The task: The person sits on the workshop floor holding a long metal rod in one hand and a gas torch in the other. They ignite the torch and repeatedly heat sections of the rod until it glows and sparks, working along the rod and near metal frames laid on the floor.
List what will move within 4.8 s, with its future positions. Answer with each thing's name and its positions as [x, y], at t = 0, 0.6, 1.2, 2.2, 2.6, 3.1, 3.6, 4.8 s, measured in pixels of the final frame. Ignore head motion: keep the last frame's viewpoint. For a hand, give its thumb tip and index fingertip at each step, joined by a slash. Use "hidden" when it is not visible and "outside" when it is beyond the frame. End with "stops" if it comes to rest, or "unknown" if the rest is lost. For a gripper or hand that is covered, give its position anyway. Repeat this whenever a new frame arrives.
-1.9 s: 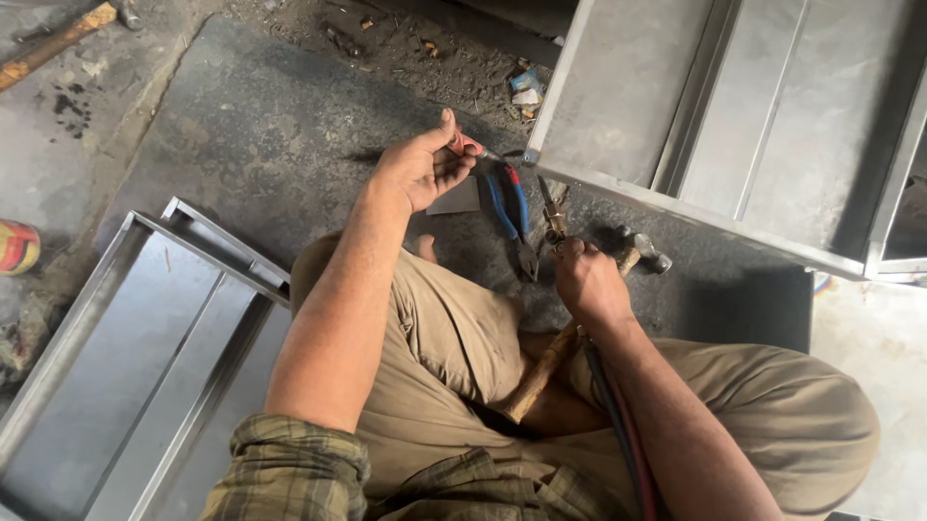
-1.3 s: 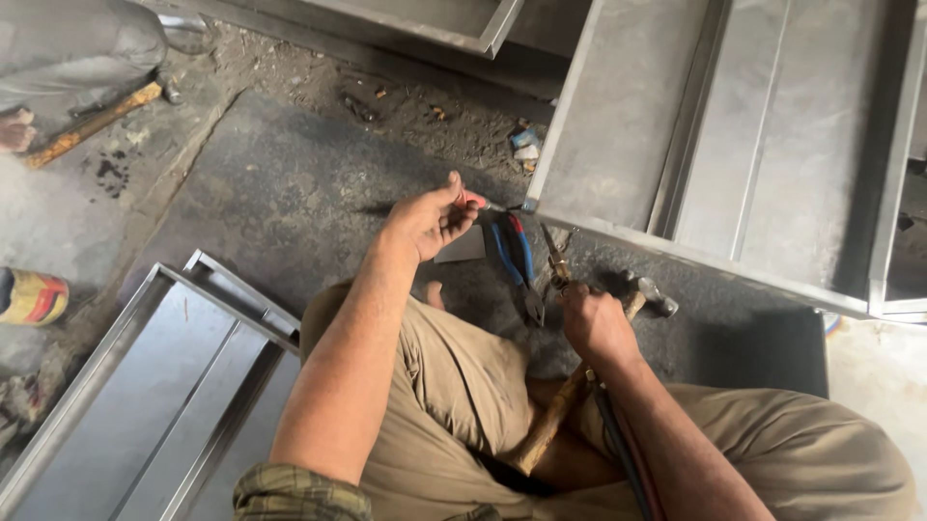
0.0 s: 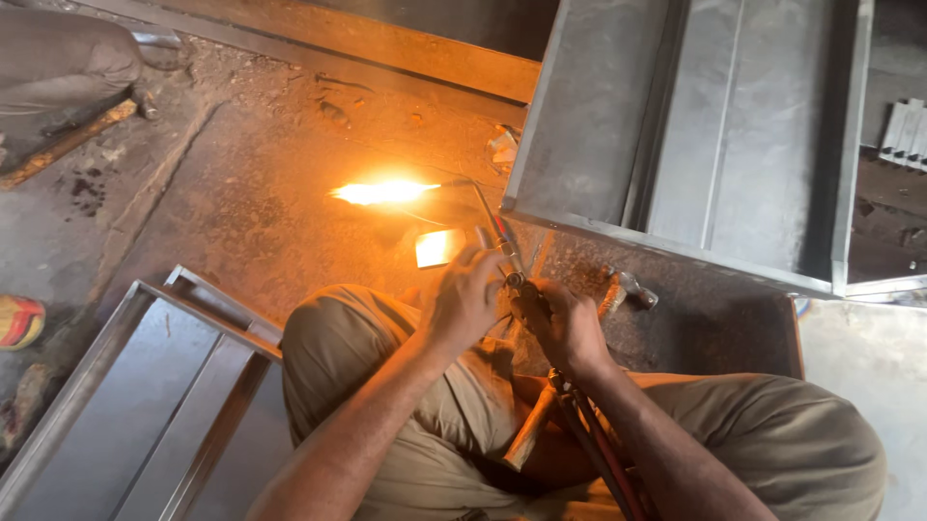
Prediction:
brass gas welding torch: [514, 275] [521, 258] [635, 241] [622, 257] [620, 261] [618, 265] [624, 269] [632, 270]
left hand: [495, 287]/[508, 266] [533, 322]/[560, 283] [644, 313]/[677, 282] [634, 323]/[659, 301] [631, 329]/[657, 305] [623, 337]/[656, 312] [624, 341]/[664, 306] [631, 395]/[662, 279]
right hand: [522, 305]/[529, 291] [551, 327]/[556, 301] [655, 329]/[672, 310] [644, 337]/[667, 313] [640, 342]/[666, 316] [637, 347]/[663, 318] [648, 349]/[668, 326] [642, 354]/[670, 330]

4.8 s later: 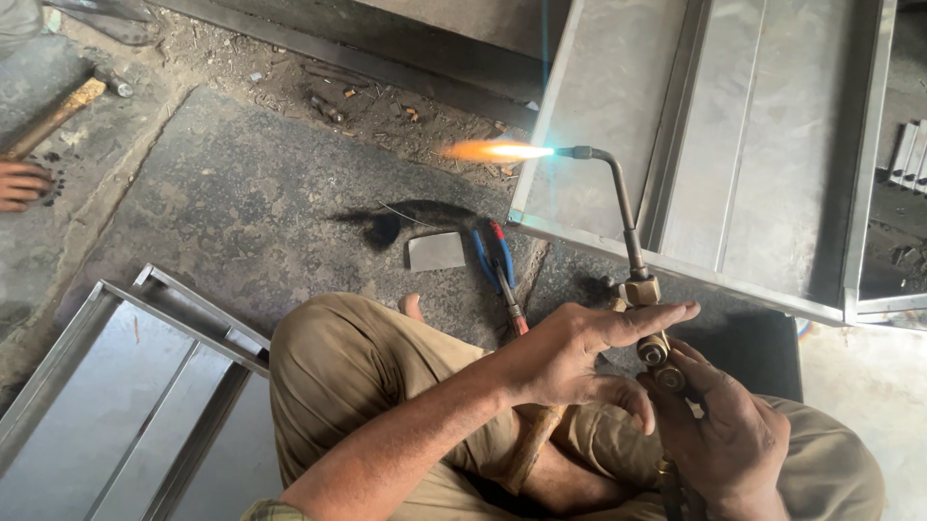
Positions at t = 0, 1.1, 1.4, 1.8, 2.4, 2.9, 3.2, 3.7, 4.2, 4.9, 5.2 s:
brass gas welding torch: [643, 292] [865, 332] [871, 401] [810, 312] [722, 328] [641, 314] [632, 322] [624, 333] stops
thin metal filler rod: [408, 219] [408, 219] [415, 215] [337, 163] [328, 296] [444, 151] [498, 145] [546, 135] [534, 141] stops
left hand: [641, 427]/[679, 307] [391, 212]/[397, 206] [397, 216]/[402, 208] [351, 188]/[356, 167] [366, 270]/[378, 238] [465, 156]/[456, 139] [477, 192]/[471, 180] [481, 196]/[476, 191] [482, 201]/[478, 196] stops
right hand: [648, 379]/[680, 355] [767, 427]/[789, 418] [764, 431]/[790, 410] [756, 435]/[785, 399] [725, 472]/[748, 402] [670, 445]/[693, 385] [664, 447]/[679, 382] [659, 453]/[667, 390] [659, 460]/[667, 397] [657, 457]/[663, 395] [654, 454]/[663, 390]

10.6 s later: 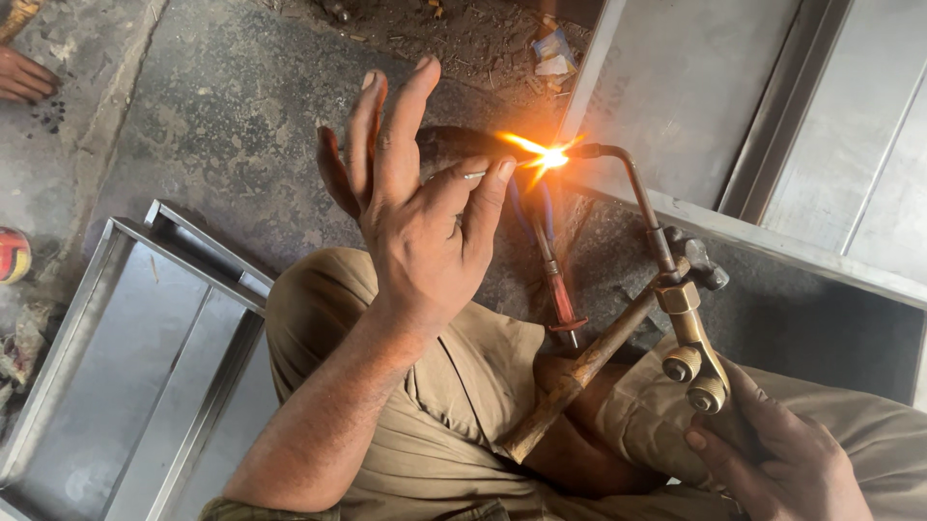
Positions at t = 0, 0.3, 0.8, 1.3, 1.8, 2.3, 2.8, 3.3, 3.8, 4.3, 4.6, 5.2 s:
brass gas welding torch: [678, 298] [676, 299] [681, 300] [680, 297] [680, 297] [677, 295] [677, 295] [684, 295] [693, 302] [729, 301] [773, 291] [823, 283]
thin metal filler rod: [510, 166] [505, 162] [511, 164] [513, 166] [513, 165] [499, 161] [486, 147] [493, 154] [482, 151] [488, 159] [494, 184] [493, 192]
left hand: [506, 168]/[494, 173] [506, 168]/[489, 169] [510, 166]/[497, 164] [512, 172]/[502, 166] [511, 174]/[506, 166] [496, 159]/[491, 151] [484, 154]/[475, 141] [484, 148]/[465, 134] [473, 150]/[461, 136] [469, 169]/[458, 171] [483, 187]/[475, 201] [486, 196]/[474, 204]
right hand: [701, 442]/[724, 364] [700, 441]/[724, 364] [702, 441]/[729, 363] [702, 441]/[728, 363] [701, 440]/[723, 359] [697, 440]/[719, 360] [699, 441]/[719, 357] [703, 442]/[727, 359] [716, 448]/[741, 368] [743, 461]/[760, 360] [812, 471]/[827, 365] [875, 496]/[910, 386]

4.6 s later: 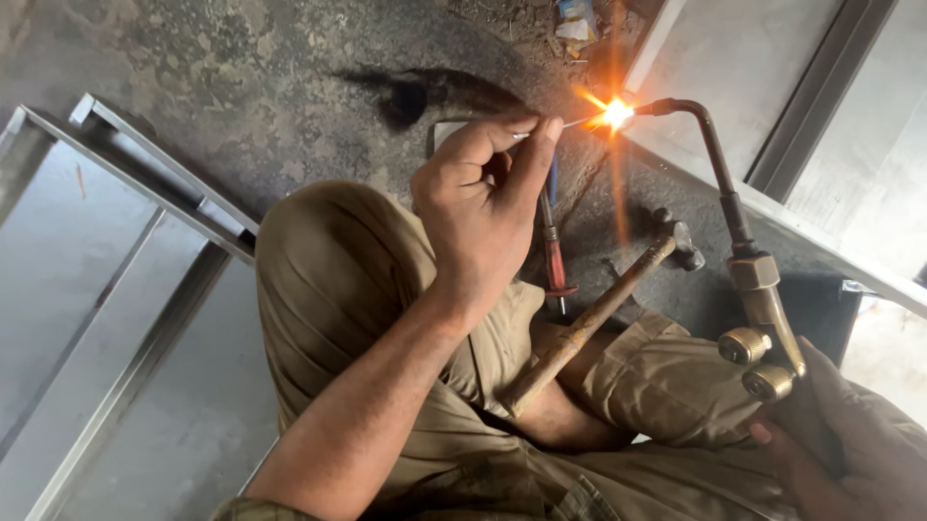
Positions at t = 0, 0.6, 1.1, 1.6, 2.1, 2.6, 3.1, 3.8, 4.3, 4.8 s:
brass gas welding torch: [753, 272] [796, 268] [789, 270] [786, 268] [784, 266] [786, 267] [786, 264] [792, 259] stops
thin metal filler rod: [558, 126] [554, 135] [559, 136] [566, 139] [569, 141] [571, 139] [560, 136] [538, 136] [548, 124] [550, 124]
left hand: [545, 127]/[532, 142] [545, 137]/[528, 145] [552, 138]/[542, 146] [561, 141]/[543, 149] [562, 143]/[544, 146] [566, 139]/[547, 144] [550, 136]/[539, 141] [539, 129]/[531, 125] stops
right hand: [767, 427]/[791, 339] [816, 448]/[857, 358] [805, 454]/[836, 355] [805, 450]/[830, 357] [807, 453]/[828, 358] [810, 455]/[832, 359] [806, 449]/[844, 358] [817, 447]/[854, 356] [821, 448]/[853, 352] [824, 453]/[858, 353]

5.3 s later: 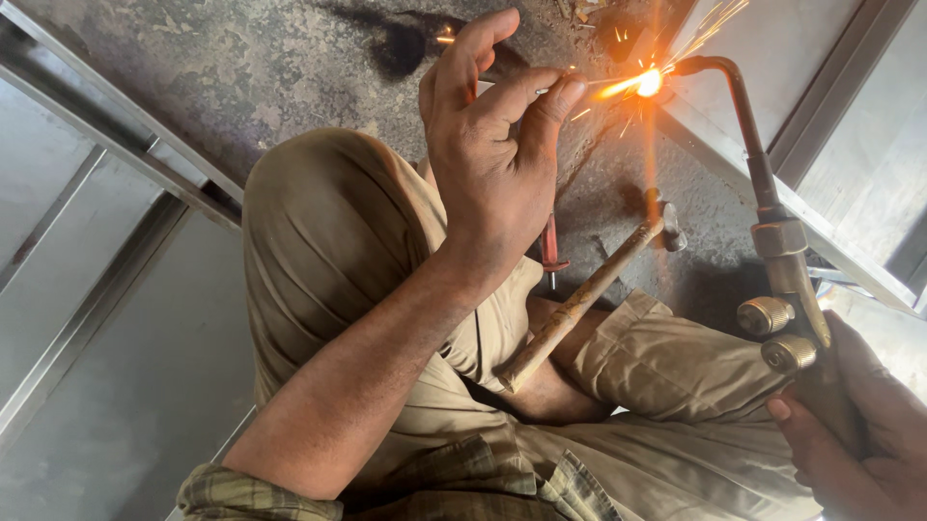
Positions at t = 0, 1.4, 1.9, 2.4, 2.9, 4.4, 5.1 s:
thin metal filler rod: [587, 84] [549, 71] [575, 102] stops
left hand: [578, 90]/[563, 87] [516, 49]/[518, 45] [539, 97]/[546, 103] [551, 94]/[558, 107] stops
right hand: [789, 418]/[827, 328] [799, 413]/[853, 335] [770, 414]/[839, 335] [771, 417]/[838, 341] [769, 411]/[837, 335] stops

